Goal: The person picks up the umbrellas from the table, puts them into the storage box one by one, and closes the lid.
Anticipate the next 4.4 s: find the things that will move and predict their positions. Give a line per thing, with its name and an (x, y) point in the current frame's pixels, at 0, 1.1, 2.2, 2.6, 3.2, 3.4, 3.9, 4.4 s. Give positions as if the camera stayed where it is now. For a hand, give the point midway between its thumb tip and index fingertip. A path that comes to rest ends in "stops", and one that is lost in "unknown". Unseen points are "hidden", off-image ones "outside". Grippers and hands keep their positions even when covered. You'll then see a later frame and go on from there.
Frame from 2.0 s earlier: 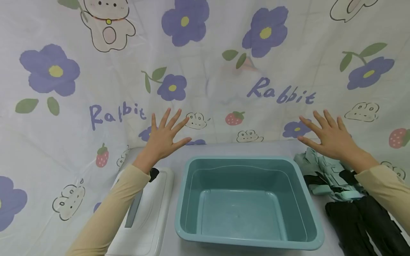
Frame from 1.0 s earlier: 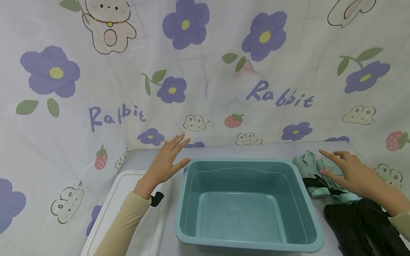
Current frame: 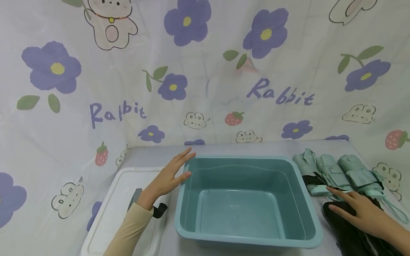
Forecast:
black folded umbrella: (347, 229) (347, 229) (343, 210) (338, 191) (326, 178) (319, 175) (296, 173) (272, 175)
right hand: (320, 191) (320, 206) (317, 179) (314, 163) (306, 150) (300, 147) (280, 145) (260, 148)

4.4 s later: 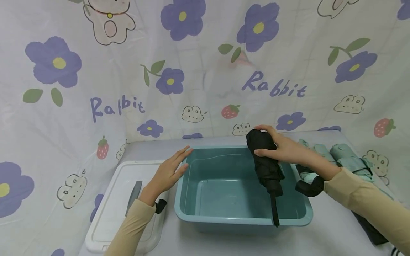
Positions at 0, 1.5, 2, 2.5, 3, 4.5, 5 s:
black folded umbrella: (265, 162) (235, 179) (224, 185) (213, 191) (207, 194) (203, 196) (204, 195)
right hand: (254, 138) (226, 155) (217, 159) (208, 166) (202, 171) (203, 174) (207, 166)

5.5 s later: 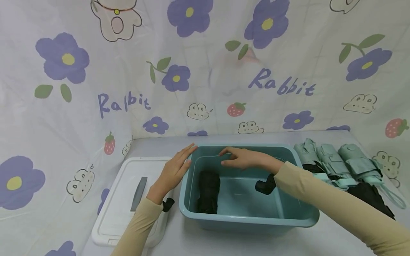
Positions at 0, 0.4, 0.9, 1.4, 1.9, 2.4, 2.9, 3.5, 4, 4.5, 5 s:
black umbrella in drawstring sleeve: (376, 210) (376, 210) (376, 210) (376, 210) (376, 210) (376, 210) (376, 210) (376, 210) (376, 210) (376, 210) (373, 218)
right hand: (223, 157) (233, 149) (253, 140) (275, 136) (297, 140) (314, 152) (331, 164) (340, 175) (342, 185) (343, 189) (346, 190)

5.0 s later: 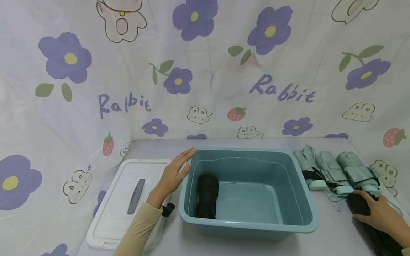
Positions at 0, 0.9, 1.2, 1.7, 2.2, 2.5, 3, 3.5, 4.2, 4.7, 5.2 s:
black umbrella in drawstring sleeve: (375, 225) (371, 217) (370, 213) (363, 205) (357, 200) (353, 195) (342, 189) (334, 183) (322, 171) (308, 170) (291, 172)
right hand: (344, 197) (343, 187) (341, 184) (338, 177) (333, 172) (329, 168) (320, 162) (312, 155) (300, 146) (288, 145) (271, 147)

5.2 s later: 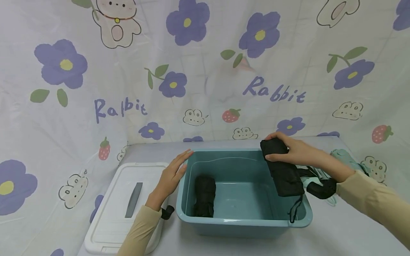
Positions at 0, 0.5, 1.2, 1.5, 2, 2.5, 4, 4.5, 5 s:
black umbrella in drawstring sleeve: (282, 168) (266, 173) (250, 178) (244, 183) (238, 190) (232, 195) (224, 198) stops
right hand: (264, 146) (250, 152) (236, 158) (231, 162) (225, 169) (220, 174) (218, 179) (219, 179) (220, 176)

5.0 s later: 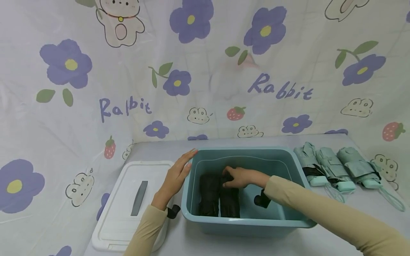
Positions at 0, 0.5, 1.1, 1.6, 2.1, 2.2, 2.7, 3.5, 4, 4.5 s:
right hand: (225, 175) (226, 168) (238, 159) (250, 157) (280, 138) (284, 137) (295, 144) (295, 155) (292, 157) (289, 154)

